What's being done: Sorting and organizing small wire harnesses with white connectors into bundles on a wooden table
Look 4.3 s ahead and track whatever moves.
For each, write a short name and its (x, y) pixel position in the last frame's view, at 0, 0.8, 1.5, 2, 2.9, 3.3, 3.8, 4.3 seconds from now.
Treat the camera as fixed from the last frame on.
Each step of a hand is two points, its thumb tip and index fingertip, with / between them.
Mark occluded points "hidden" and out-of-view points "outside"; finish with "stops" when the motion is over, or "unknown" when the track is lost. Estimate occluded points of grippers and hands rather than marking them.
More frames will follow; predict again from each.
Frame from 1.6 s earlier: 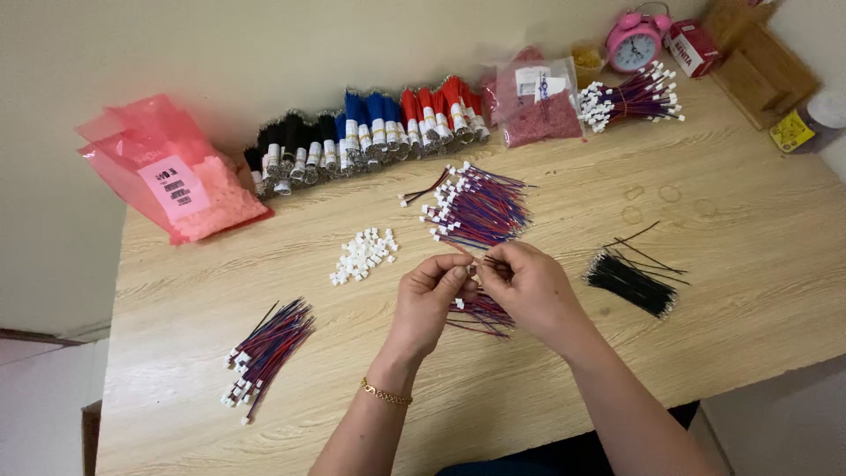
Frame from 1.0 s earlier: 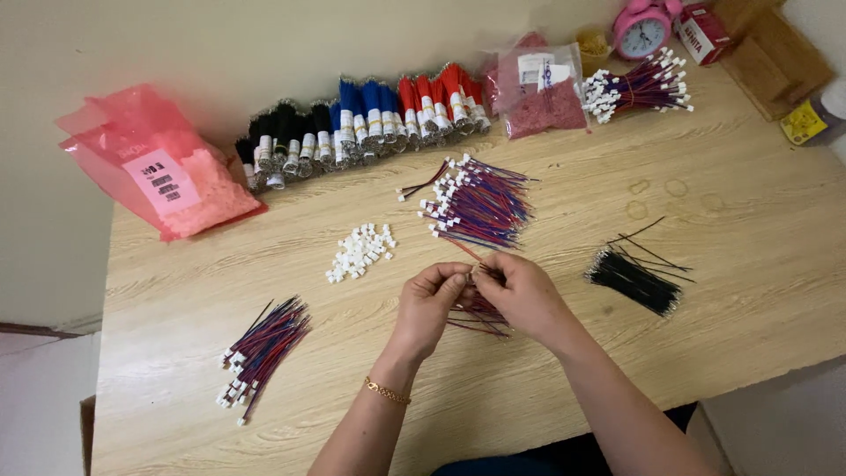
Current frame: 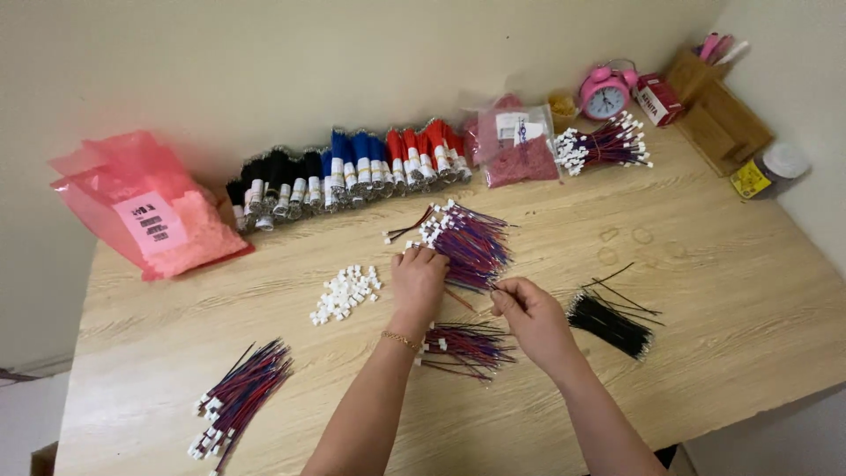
wire harness with white connector: (452, 274) (484, 285) (476, 311) (477, 314) (478, 310) (477, 310) (474, 319) hidden
left hand: (447, 268)/(445, 262) (462, 296)/(457, 284) (447, 310)/(455, 298) (447, 314)/(455, 302) (457, 313)/(465, 303) (456, 314)/(463, 303) (453, 325)/(460, 316) (413, 287)/(415, 279)
right hand: (497, 294)/(493, 295) (477, 303)/(476, 296) (476, 315)/(476, 312) (477, 319)/(477, 321) (480, 323)/(479, 319) (476, 326)/(475, 324) (465, 327)/(468, 330) (506, 287)/(505, 285)

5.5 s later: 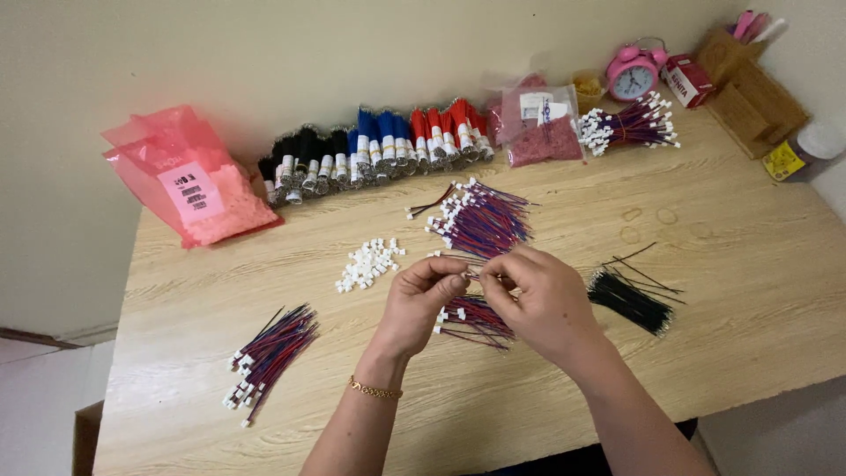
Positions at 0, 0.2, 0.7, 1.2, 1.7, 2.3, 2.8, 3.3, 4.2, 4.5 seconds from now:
wire harness with white connector: (484, 276) (486, 278) (487, 278) (485, 285) (482, 300) hidden hidden hidden hidden hidden
wire harness with white connector: (456, 255) (456, 255) (456, 255) (456, 255) (456, 255) (466, 259) (460, 261) (474, 261) (488, 270) (482, 269)
few loose black wires: (633, 257) (633, 257) (633, 257) (633, 257) (633, 257) (631, 257) (622, 222) (513, 259) (496, 271) (499, 268)
left hand: (462, 281)/(464, 267) (465, 282)/(466, 269) (465, 284)/(467, 272) (468, 285)/(471, 273) (460, 306)/(461, 298) (440, 265)/(437, 258) (430, 267)/(431, 254) (459, 266)/(458, 254) (473, 275)/(474, 270) (462, 274)/(464, 260)
right hand: (485, 277)/(486, 279) (482, 281)/(485, 282) (487, 276)/(489, 280) (479, 279)/(482, 281) (501, 283)/(502, 283) (620, 261)/(625, 258) (626, 227)/(629, 226) (515, 266)/(509, 263) (490, 277)/(487, 272) (495, 270)/(493, 267)

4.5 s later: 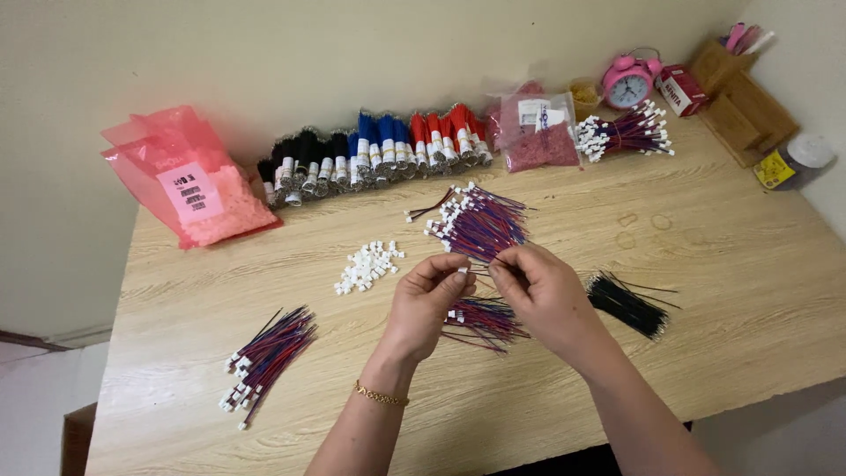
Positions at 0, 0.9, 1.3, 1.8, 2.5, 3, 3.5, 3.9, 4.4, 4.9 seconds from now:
wire harness with white connector: (472, 270) (472, 270) (472, 270) (467, 269) (476, 272) (487, 282) (489, 282) (490, 284) (478, 282) hidden
left hand: (463, 276)/(465, 261) (462, 272)/(470, 265) (469, 282)/(474, 277) (441, 270)/(438, 256) (459, 276)/(458, 263) (460, 282)/(463, 273) (463, 284)/(464, 274) (465, 285)/(466, 276) (460, 282)/(462, 273) (494, 349)/(487, 303)
right hand: (496, 271)/(494, 268) (490, 276)/(490, 275) (483, 279)/(486, 278) (501, 267)/(504, 264) (494, 274)/(491, 268) (490, 279)/(491, 279) (491, 278)/(494, 280) (491, 279)/(494, 280) (477, 283)/(482, 280) (534, 310)/(531, 296)

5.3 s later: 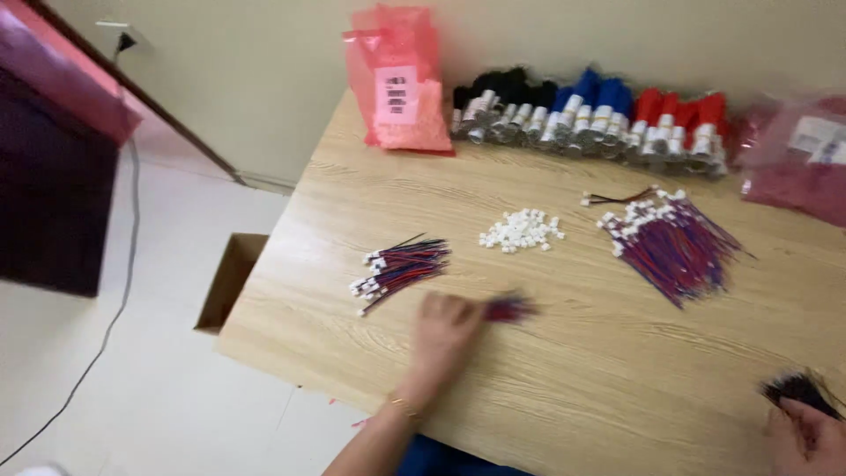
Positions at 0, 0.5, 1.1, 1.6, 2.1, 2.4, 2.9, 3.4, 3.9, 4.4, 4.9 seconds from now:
small pile of wire harnesses with white connectors: (494, 311) (376, 279) hidden hidden hidden hidden hidden hidden hidden hidden hidden
large pile of red and blue wire harnesses: (670, 243) (670, 243) (670, 243) (670, 243) (670, 243) (670, 243) (679, 243) (673, 250) (640, 313) (649, 320) (649, 320)
small bunch of black wires: hidden hidden (797, 401) outside (747, 400) (630, 363) (680, 355) (688, 391) (674, 400) (738, 392) (736, 360)
wire harness with white connector: hidden hidden hidden hidden hidden hidden hidden hidden (667, 256) (646, 265) (682, 293)
left hand: (477, 314)/(482, 303) (363, 280)/(356, 284) (569, 374)/(579, 359) (558, 372)/(567, 359) (583, 376)/(588, 330) (681, 381)/(689, 339) (634, 238)/(640, 211) (685, 281)/(678, 237) (646, 307)/(643, 273) (623, 239)/(631, 239) (639, 278)/(649, 278)
right hand: (775, 407)/(784, 396) (777, 400)/(795, 394) (795, 396)/(798, 399) outside (749, 405)/(728, 381) (624, 378)/(610, 364) (667, 349)/(662, 333) (670, 383)/(664, 380) (658, 391)/(653, 387) (719, 384)/(708, 390) (711, 342)/(699, 337)

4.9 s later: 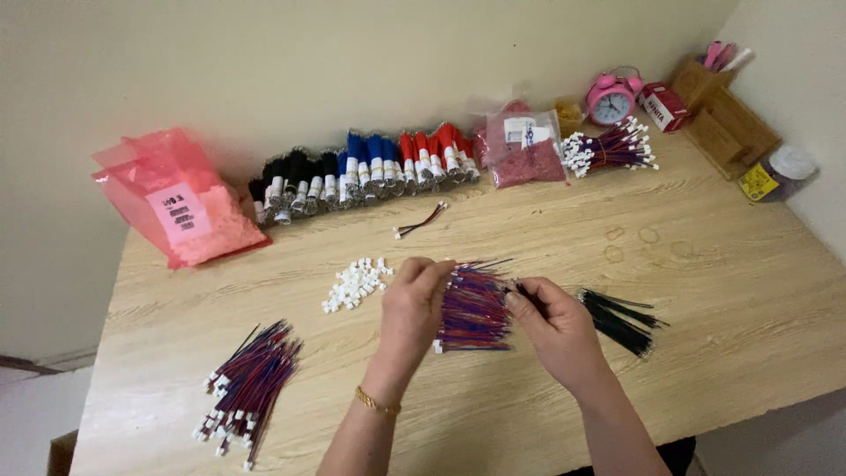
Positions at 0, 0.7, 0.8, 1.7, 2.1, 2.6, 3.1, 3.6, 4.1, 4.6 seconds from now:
small bunch of black wires: (529, 297) (530, 321) (525, 322) (515, 316) (510, 319) (506, 326) (542, 322) (532, 324) (515, 316) (509, 321)
wire harness with white connector: (476, 268) (504, 309) (500, 312) (486, 313) (491, 317) (492, 325) (475, 385) stops
wire harness with white connector: hidden hidden hidden hidden hidden hidden hidden (450, 270) (464, 292) (488, 322)
left hand: (447, 272)/(454, 268) (495, 320)/(494, 307) (492, 317)/(492, 308) (467, 312)/(472, 299) (470, 316)/(476, 301) (476, 328)/(479, 311) (437, 380)/(444, 370) (436, 274)/(432, 267) (443, 298)/(446, 287) (479, 325)/(478, 316)
right hand: (509, 294)/(502, 294) (508, 316)/(503, 312) (503, 320)/(501, 314) (493, 316)/(497, 306) (496, 318)/(497, 313) (491, 329)/(494, 322) (528, 323)/(521, 331) (516, 319)/(514, 318) (490, 315)/(489, 310) (485, 324)/(488, 318)

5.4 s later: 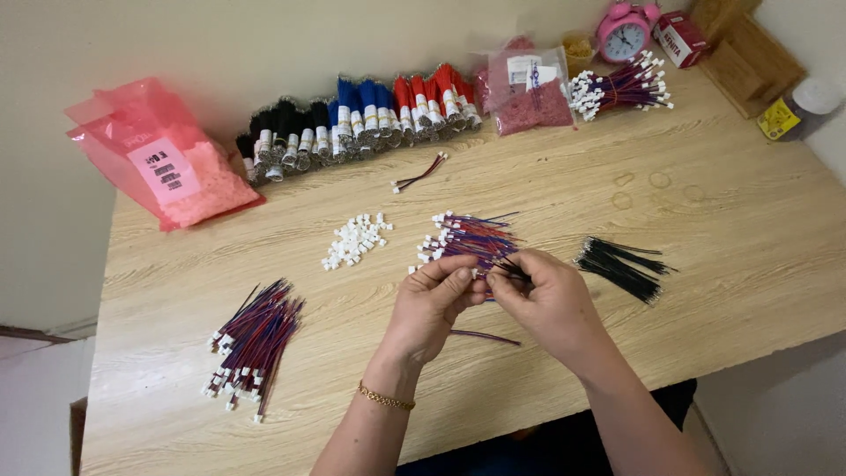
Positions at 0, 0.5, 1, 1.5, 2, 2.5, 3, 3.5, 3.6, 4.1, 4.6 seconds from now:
small bunch of black wires: (514, 272) (516, 270) (507, 272) (520, 274) (530, 278) (513, 288) (508, 281) (494, 285) stops
wire harness with white connector: (490, 275) (494, 274) (496, 276) (490, 316) (480, 328) stops
wire harness with white connector: hidden hidden hidden hidden hidden (453, 290) (464, 278) (474, 288) (474, 288) (478, 289) (486, 295)
left hand: (469, 272)/(475, 261) (466, 273)/(474, 260) (472, 276)/(478, 265) (458, 312)/(462, 304) (421, 291)/(419, 277) (431, 295)/(430, 284) (441, 277)/(435, 268) (452, 282)/(459, 284) (453, 282)/(460, 284) (455, 282)/(463, 285) (463, 287)/(466, 290)
right hand: (489, 277)/(493, 277) (491, 273)/(497, 272) (492, 275)/(497, 274) (505, 278)/(503, 284) (518, 279)/(518, 280) (499, 292)/(497, 290) (488, 279)/(488, 275) (477, 286)/(483, 280) (477, 289)/(482, 281) (478, 293)/(481, 285) (482, 296)/(485, 286)

